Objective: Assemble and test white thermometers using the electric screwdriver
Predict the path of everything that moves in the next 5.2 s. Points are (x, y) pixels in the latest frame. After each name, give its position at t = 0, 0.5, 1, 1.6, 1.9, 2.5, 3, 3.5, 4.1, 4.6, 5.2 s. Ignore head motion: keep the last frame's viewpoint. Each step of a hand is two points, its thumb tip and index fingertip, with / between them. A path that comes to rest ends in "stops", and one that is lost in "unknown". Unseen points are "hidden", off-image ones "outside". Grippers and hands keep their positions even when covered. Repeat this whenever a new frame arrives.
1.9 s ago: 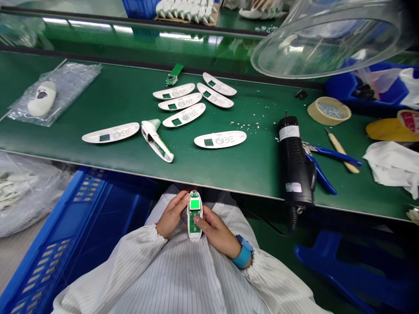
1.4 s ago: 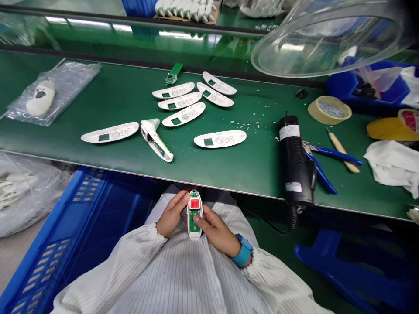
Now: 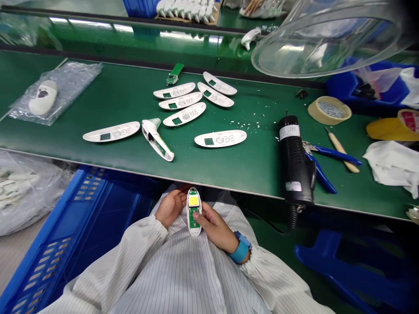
left hand: (184, 188)/(191, 184) (187, 177)/(192, 177) (189, 178)/(194, 178) (198, 183)/(199, 183) (199, 184)/(200, 183) (198, 183)/(201, 183) (198, 183)/(201, 183) (196, 182)/(201, 184) (197, 182)/(202, 185) stops

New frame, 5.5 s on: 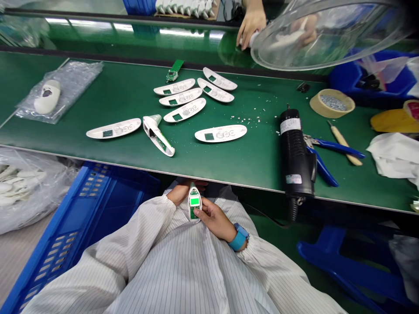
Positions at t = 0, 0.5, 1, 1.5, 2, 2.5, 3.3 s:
right hand: (193, 210)/(190, 204) (193, 210)/(191, 206) (193, 209)/(190, 205) (193, 208)/(191, 203) (191, 206)/(191, 203) (191, 202)/(190, 201) (195, 200)/(191, 202)

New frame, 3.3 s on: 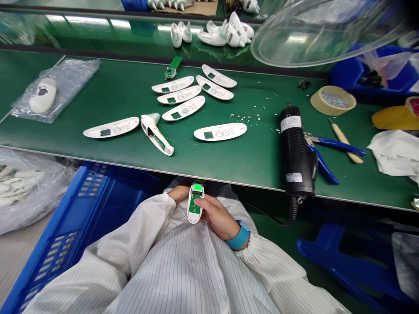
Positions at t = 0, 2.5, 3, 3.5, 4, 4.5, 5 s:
white thermometer with exposed circuit board: (195, 202) hidden (77, 175) (104, 178) (143, 201) (157, 198) (164, 194)
white thermometer with exposed circuit board: (156, 134) (156, 134) (156, 134) (163, 162) (182, 219) (188, 216) (189, 212)
right hand: (194, 199)/(191, 201) (174, 163)/(174, 143) (116, 129)/(112, 102) (140, 158)/(150, 169) (171, 218)/(169, 218) (181, 217)/(178, 215) (183, 210)/(182, 212)

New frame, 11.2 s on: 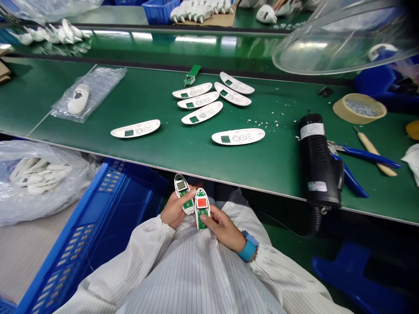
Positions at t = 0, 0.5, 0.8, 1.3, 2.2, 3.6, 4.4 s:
white thermometer with exposed circuit board: (184, 194) (184, 194) (183, 195) (184, 200) (199, 208) (201, 208) (201, 210)
white thermometer with exposed circuit board: (202, 209) (203, 210) (204, 210) (216, 200) (189, 144) stops
left hand: (196, 190)/(194, 191) (197, 191)/(195, 191) (195, 191)/(193, 191) (196, 199)/(194, 197) (215, 212)/(213, 213) (218, 212)/(212, 212) (217, 211)/(213, 209)
right hand: (200, 215)/(195, 210) (201, 216)/(196, 211) (201, 217)/(196, 212) (212, 212)/(203, 197) (231, 197)/(221, 232) (230, 202)/(230, 235) (238, 200)/(233, 230)

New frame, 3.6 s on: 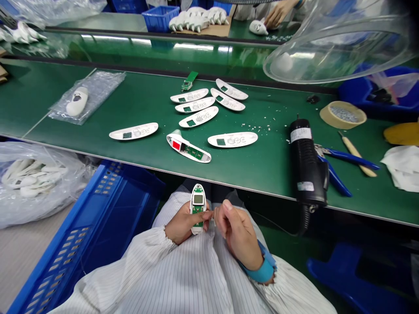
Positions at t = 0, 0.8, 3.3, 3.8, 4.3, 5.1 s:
white thermometer with exposed circuit board: (198, 208) (198, 211) hidden hidden (254, 164) (252, 165)
white wiping cloth: hidden hidden hidden hidden (393, 171) (270, 188)

